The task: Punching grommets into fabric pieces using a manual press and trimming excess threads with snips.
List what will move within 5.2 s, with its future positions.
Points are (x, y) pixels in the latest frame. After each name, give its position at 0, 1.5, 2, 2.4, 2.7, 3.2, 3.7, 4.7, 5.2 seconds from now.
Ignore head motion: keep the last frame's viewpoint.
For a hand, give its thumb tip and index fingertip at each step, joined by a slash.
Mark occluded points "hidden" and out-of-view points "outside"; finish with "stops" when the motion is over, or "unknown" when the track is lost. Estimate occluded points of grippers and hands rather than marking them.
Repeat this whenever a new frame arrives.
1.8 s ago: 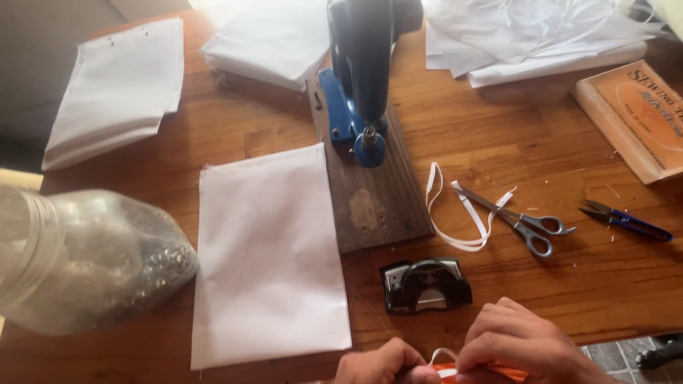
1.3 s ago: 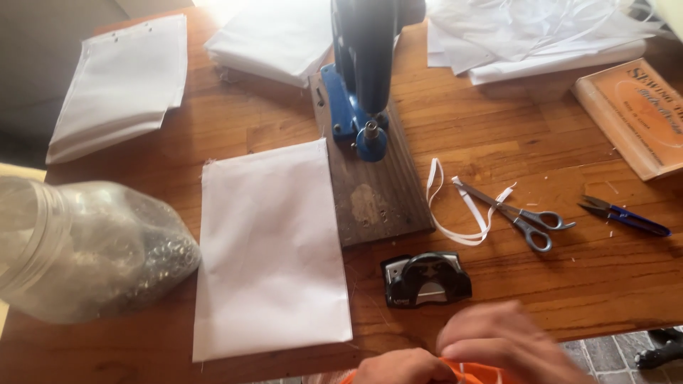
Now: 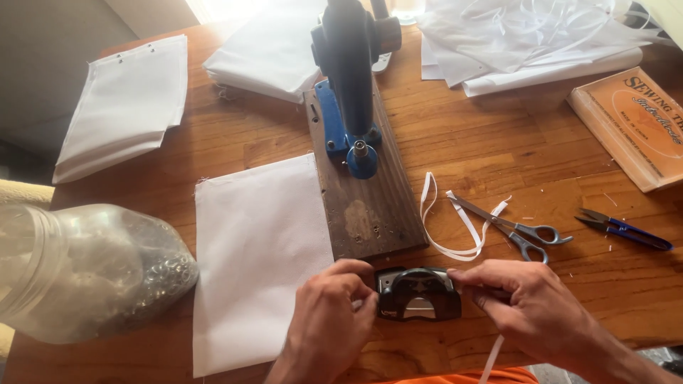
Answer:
white fabric strip: (493, 355) (490, 355) (490, 353) (499, 365) (433, 324) (423, 337) (420, 310) (414, 304) (422, 298)
left hand: (375, 295)/(373, 301) (372, 295)/(364, 300) (366, 301)/(356, 304) (370, 312)/(370, 304) (369, 321)/(363, 321) (368, 340)/(364, 341) (364, 316)/(375, 310) (352, 298)/(360, 302) (371, 300)/(386, 277)
right hand: (472, 294)/(451, 275) (474, 296)/(453, 277) (486, 302)/(452, 280) (474, 324)/(465, 300) (472, 338)/(475, 332) outside/(475, 343) (480, 329)/(466, 308) (489, 315)/(463, 296) (477, 303)/(455, 273)

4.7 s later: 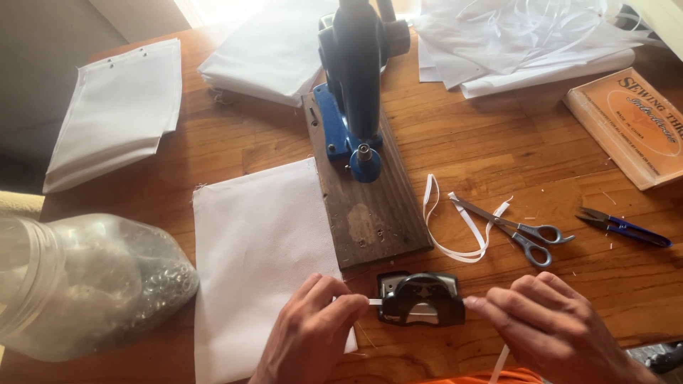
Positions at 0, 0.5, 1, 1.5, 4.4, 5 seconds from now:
black hole punch: (420, 299) (425, 293) (424, 293) outside stops
white fabric pouch: (265, 267) (265, 267) (265, 267) (265, 267) (367, 367) outside
left hand: (358, 301)/(366, 306) (377, 303)/(392, 279) (344, 303)/(389, 277) (395, 333)/(377, 308) unknown
right hand: (496, 316)/(470, 297) (483, 304)/(460, 274) (484, 304)/(457, 275) (471, 322)/(466, 302) outside outside

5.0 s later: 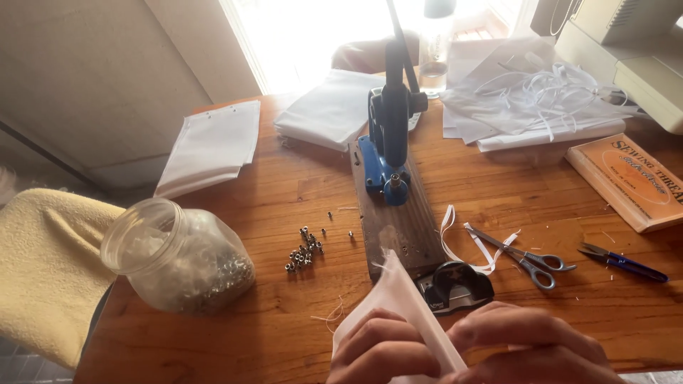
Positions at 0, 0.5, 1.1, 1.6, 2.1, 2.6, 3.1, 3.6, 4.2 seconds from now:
white fabric pouch: (400, 315) (459, 333) (458, 334) (457, 329) (450, 325) (453, 316) (449, 333) (448, 300) (454, 333)
left hand: (463, 360)/(446, 376) outside (436, 357)/(376, 373) (437, 341)/(421, 322) (433, 332)/(418, 322) (451, 346)/(440, 330) (438, 329)/(434, 322) (461, 344)/(423, 336) (437, 317)/(432, 297)
right hand: outside/(466, 379) outside (501, 368)/(571, 378) (491, 355)/(463, 312) (463, 330)/(461, 318) (460, 342)/(460, 328) (454, 332)/(459, 322) (451, 344)/(454, 326) (458, 312)/(458, 307)

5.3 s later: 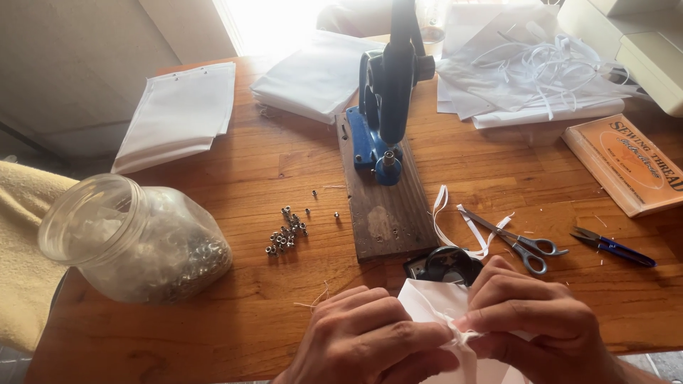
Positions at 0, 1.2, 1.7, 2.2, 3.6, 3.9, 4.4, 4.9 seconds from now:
white fabric pouch: (450, 327) (480, 343) (470, 339) (474, 338) (463, 334) (457, 334) (459, 332) (457, 326)
left hand: (457, 360)/(451, 337) (477, 382)/outside (472, 357)/outside (466, 381)/outside (452, 352)/(450, 341) (394, 331)/(413, 288) (401, 314)/(398, 310) (390, 320)/(389, 313)
right hand: (474, 349)/(457, 328) outside outside outside (479, 345)/(493, 345) (487, 307)/(492, 311) (484, 306)/(491, 311) (498, 335)/(502, 331)

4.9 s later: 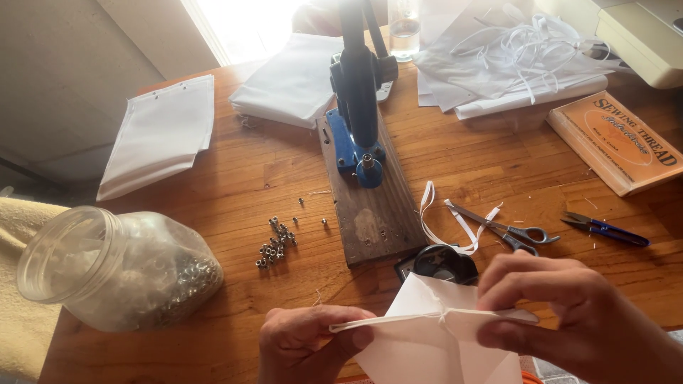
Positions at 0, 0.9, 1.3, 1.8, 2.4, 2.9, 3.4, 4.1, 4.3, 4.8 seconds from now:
left hand: (371, 331)/(372, 323) (359, 324)/(346, 320) (350, 321)/(336, 323) (344, 322)/(339, 325) (346, 318)/(340, 326) (346, 313)/(334, 326) (347, 312)/(335, 327) (350, 315)/(337, 329) stops
right hand: (480, 336)/(485, 331) (513, 309)/(512, 317) (514, 305)/(519, 311) (515, 295)/(538, 312) (515, 296)/(541, 305) (517, 292)/(563, 300) stops

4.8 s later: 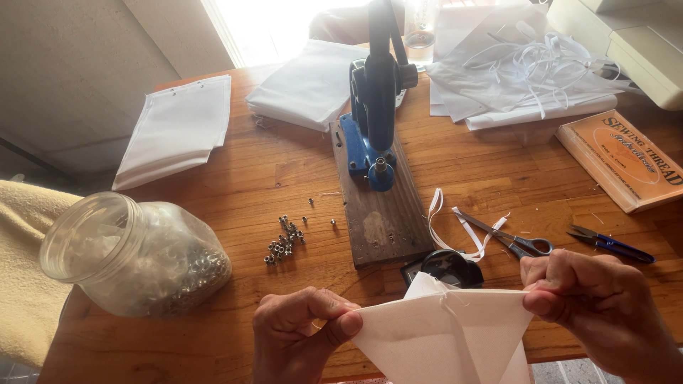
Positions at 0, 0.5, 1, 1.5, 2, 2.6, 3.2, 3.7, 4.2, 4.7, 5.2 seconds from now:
black hole punch: (445, 269) (445, 269) (445, 269) (445, 269) (445, 269) (445, 269) (448, 276) (447, 278) (447, 295) stops
white fabric pouch: (445, 331) (446, 331) (446, 324) (540, 333) outside outside (481, 350) (484, 357) (468, 362) (470, 364) (467, 358)
left hand: (362, 312)/(347, 326) (362, 311)/(346, 325) (364, 321)/(351, 320) (457, 299)/(477, 244) outside/(384, 381) (445, 374)/(436, 335) (421, 317)/(413, 274) (417, 321)/(417, 326) (419, 331)/(409, 324) (415, 331)/(415, 290) (416, 329)/(417, 288)
right hand: (528, 296)/(573, 308) (529, 294)/(574, 306) (532, 296)/(551, 297) (616, 310)/(593, 301) outside (495, 341)/(494, 343) (494, 305)/(475, 266) (464, 294)/(479, 284) (470, 313)/(475, 301) (496, 327)/(475, 285) (496, 335)/(495, 307)

